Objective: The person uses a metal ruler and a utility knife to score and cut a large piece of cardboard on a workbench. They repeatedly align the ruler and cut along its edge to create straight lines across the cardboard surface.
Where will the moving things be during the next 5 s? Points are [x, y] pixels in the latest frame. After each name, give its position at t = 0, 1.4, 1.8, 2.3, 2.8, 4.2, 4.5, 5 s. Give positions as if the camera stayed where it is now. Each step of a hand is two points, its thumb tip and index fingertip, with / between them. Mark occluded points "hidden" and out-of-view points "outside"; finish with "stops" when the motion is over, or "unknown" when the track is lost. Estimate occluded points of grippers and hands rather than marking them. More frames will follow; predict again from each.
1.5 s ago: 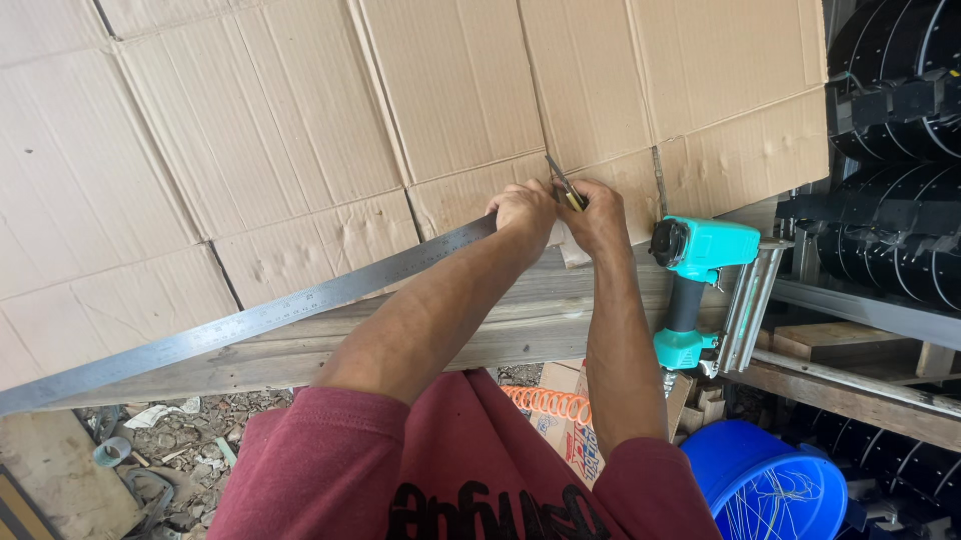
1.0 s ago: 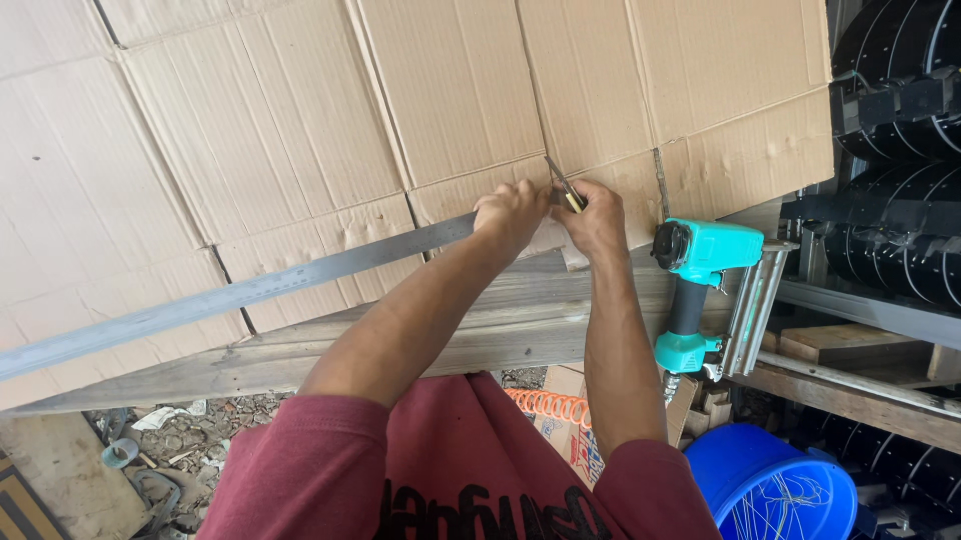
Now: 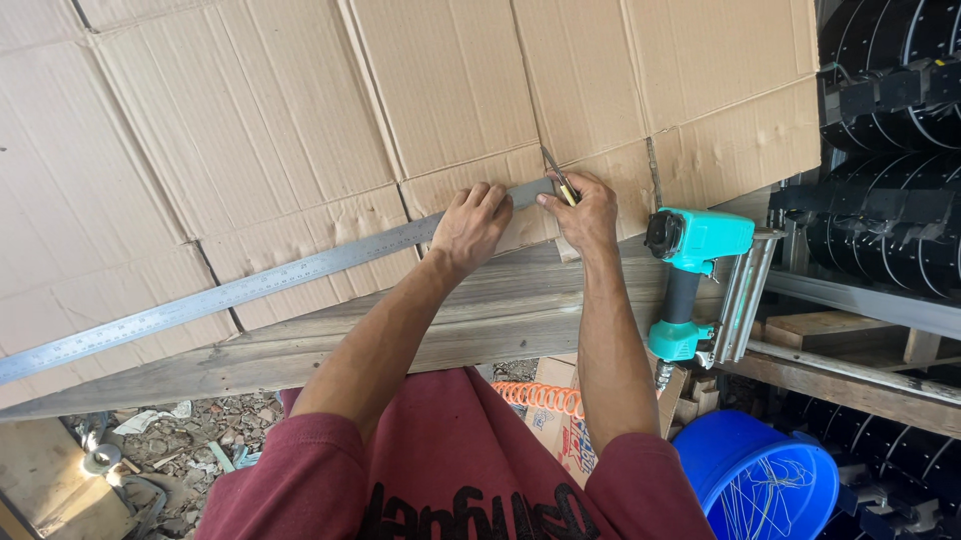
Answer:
long metal ruler: [173, 312] [137, 325] [72, 323] outside outside outside outside outside
black and yellow utility knife: [562, 183] [557, 180] [255, 261] [13, 354] outside outside stops
left hand: [501, 216]/[508, 203] [454, 233]/[463, 217] [218, 279]/[188, 268] outside [6, 376]/outside outside outside outside
right hand: [538, 196]/[547, 173] [535, 195]/[552, 163] [258, 268]/[244, 257] [3, 376]/outside outside outside stops

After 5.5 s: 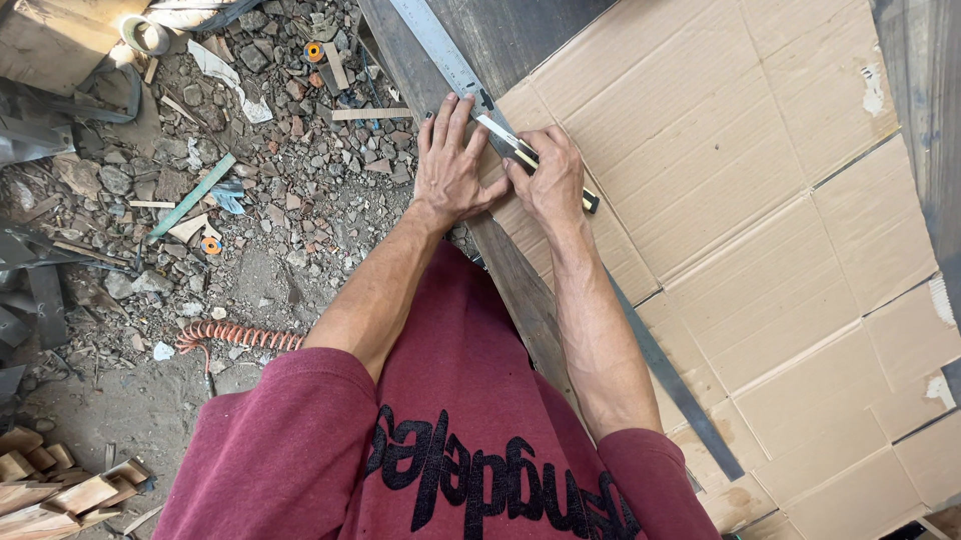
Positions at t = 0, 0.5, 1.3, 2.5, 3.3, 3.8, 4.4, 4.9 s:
long metal ruler: [503, 135] [504, 136] [502, 140] [504, 138] [503, 141] [507, 147] [578, 240] [608, 287]
black and yellow utility knife: [527, 158] [529, 157] [528, 158] [529, 158] [530, 157] [535, 161] [749, 387] [750, 482]
left hand: [512, 175]/[488, 117] [513, 175]/[488, 118] [510, 176]/[489, 123] [513, 177]/[490, 123] [515, 176]/[488, 129] [514, 175]/[490, 121] [677, 370]/[703, 326] [707, 456]/[740, 444]
right hand: [508, 162]/[515, 137] [509, 163]/[515, 138] [508, 165]/[516, 142] [507, 165]/[516, 143] [509, 164]/[519, 138] [511, 168]/[526, 140] [745, 380]/[749, 375] [749, 477]/[759, 476]

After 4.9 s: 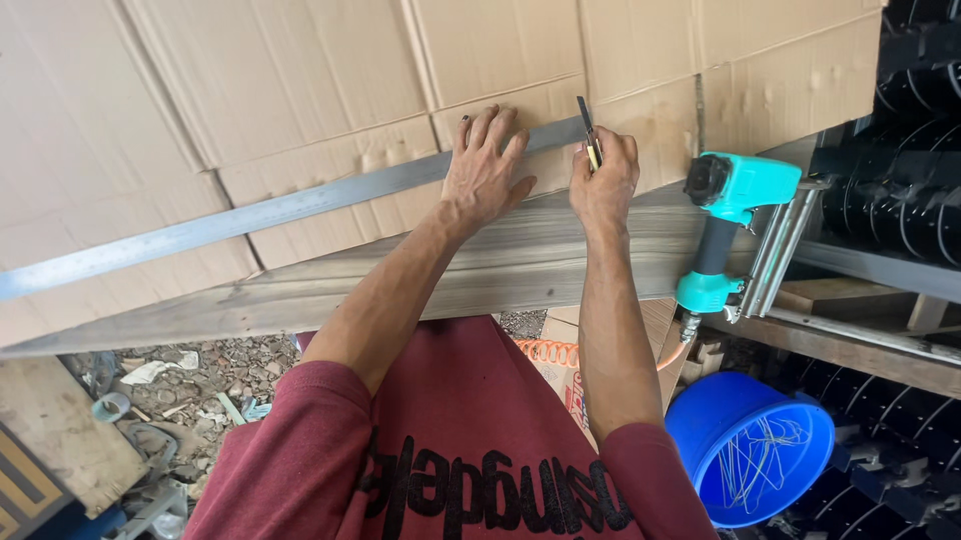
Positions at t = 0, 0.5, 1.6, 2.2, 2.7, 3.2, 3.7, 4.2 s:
long metal ruler: [173, 239] [202, 213] [187, 224] [151, 225] [151, 225] [151, 225] [108, 220] [87, 223]
black and yellow utility knife: [592, 147] [614, 155] [617, 154] [565, 142] [197, 193] [42, 226] [13, 244] [26, 243]
left hand: [530, 183]/[523, 138] [562, 166]/[555, 142] [569, 159]/[562, 137] [504, 153]/[457, 107] [226, 211]/[92, 210] [124, 244]/[23, 260] [96, 252]/[38, 248] [86, 252]/[44, 246]
right hand: [584, 146]/[591, 130] [596, 151]/[604, 141] [599, 151]/[605, 142] [544, 142]/[556, 122] [197, 205]/[177, 181] [57, 234]/[23, 213] [19, 253]/outside [37, 248]/[23, 241]

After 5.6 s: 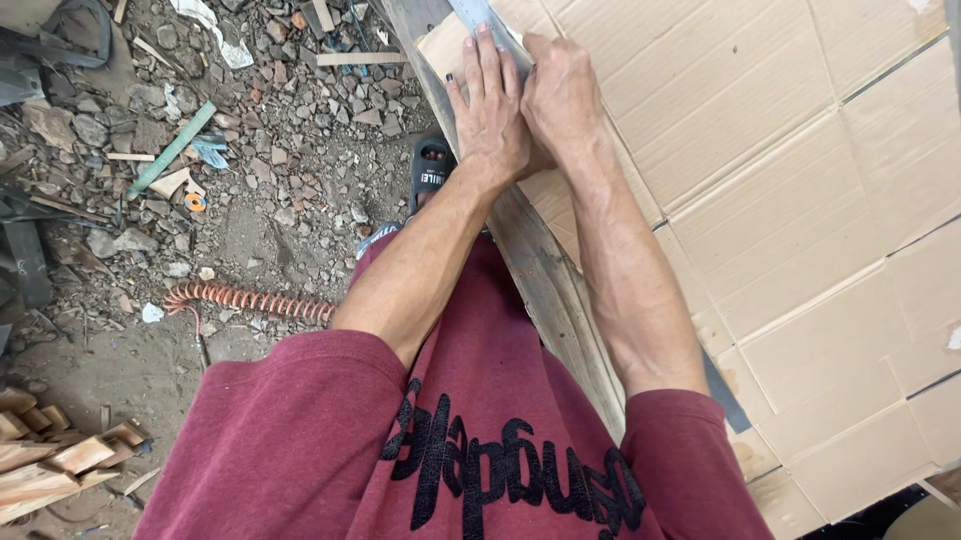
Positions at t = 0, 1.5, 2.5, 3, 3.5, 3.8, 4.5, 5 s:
long metal ruler: [518, 63] [554, 136] [549, 134] [552, 137] [557, 145] [556, 146] [574, 166] [576, 170]
black and yellow utility knife: [524, 48] [572, 140] [602, 188] [622, 214] [633, 230] [641, 243] [657, 266] [669, 281]
left hand: [517, 98]/[500, 48] [539, 157]/[534, 106] [578, 187]/[570, 187] [573, 219]/[575, 171] [622, 252]/[594, 191] [620, 261]/[595, 192] [641, 264]/[619, 220] [651, 283]/[623, 233]
right hand: [544, 70]/[526, 56] [595, 166]/[578, 156] [615, 204]/[607, 196] [635, 239]/[626, 228] [643, 251]/[636, 242] [648, 264]/[645, 255] [669, 286]/[662, 276] [680, 304]/[666, 288]

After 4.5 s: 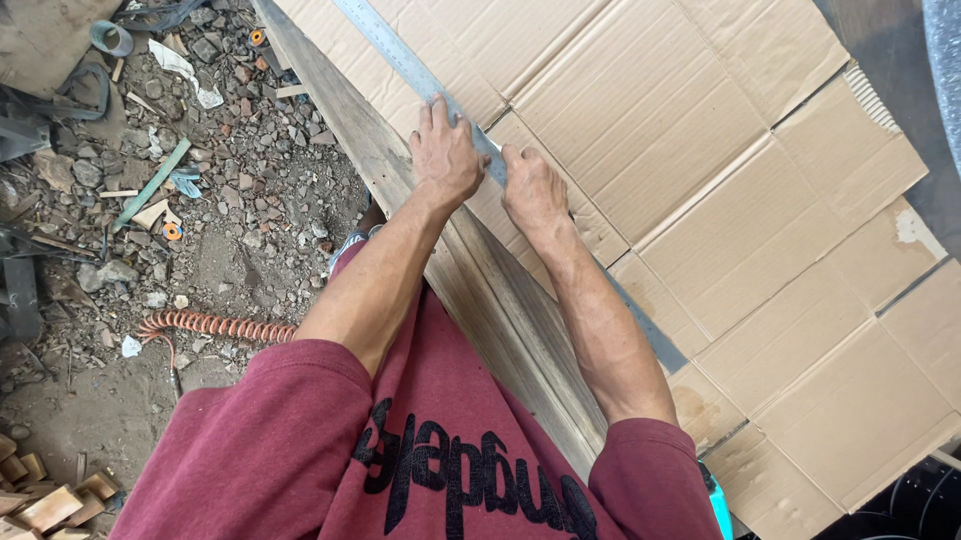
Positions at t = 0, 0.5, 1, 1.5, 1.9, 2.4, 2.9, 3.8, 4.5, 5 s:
long metal ruler: [420, 79] [425, 84] [425, 80] [429, 84] [429, 82] [438, 91] [439, 89] [444, 94] [448, 97] [440, 94]
black and yellow utility knife: [502, 152] [514, 164] [534, 184] [555, 204] [559, 209] [591, 237] [603, 255] [605, 259] [635, 292] [635, 289]
left hand: [491, 158]/[460, 114] [511, 181]/[468, 128] [542, 205]/[484, 155] [536, 208]/[505, 182] [563, 244]/[523, 196] [565, 241]/[543, 218] [567, 251]/[560, 251] [556, 315]/[579, 257] [559, 319]/[576, 258] [583, 349]/[608, 299]
right hand: [519, 172]/[512, 165] [529, 186]/[517, 176] [551, 209]/[540, 199] [570, 226]/[559, 214] [571, 234]/[564, 218] [600, 261]/[591, 249] [618, 277]/[608, 264] [620, 282]/[605, 271] [646, 313]/[636, 306] [650, 307]/[638, 299]

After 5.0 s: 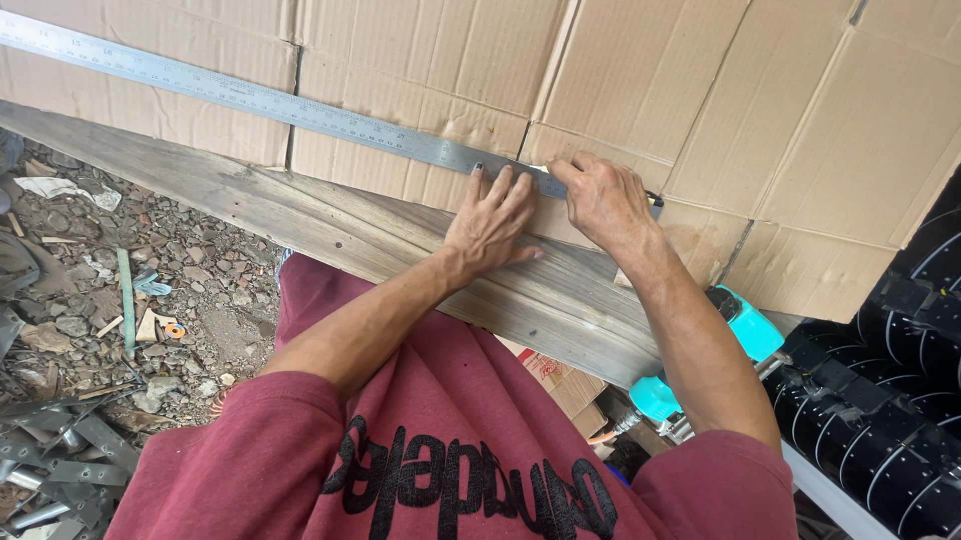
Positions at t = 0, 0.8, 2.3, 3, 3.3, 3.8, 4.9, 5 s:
long metal ruler: [210, 87] [222, 88] [292, 106] [312, 113] [314, 114] [273, 101] [112, 65] [120, 66]
black and yellow utility knife: [548, 168] [592, 181] [680, 204] [693, 208] [698, 211] [713, 229] [455, 149] [399, 134]
left hand: [538, 254]/[536, 189] [543, 265]/[543, 198] [574, 291]/[582, 213] [578, 293]/[611, 213] [576, 292]/[610, 213] [575, 289]/[611, 210] [369, 136]/[338, 106] [310, 130]/[268, 93]
right hand: [571, 179]/[557, 176] [615, 192]/[606, 191] [698, 210]/[690, 219] [712, 212]/[701, 219] [714, 215]/[708, 222] [706, 234]/[703, 208] [447, 157]/[453, 143] [391, 141]/[399, 134]

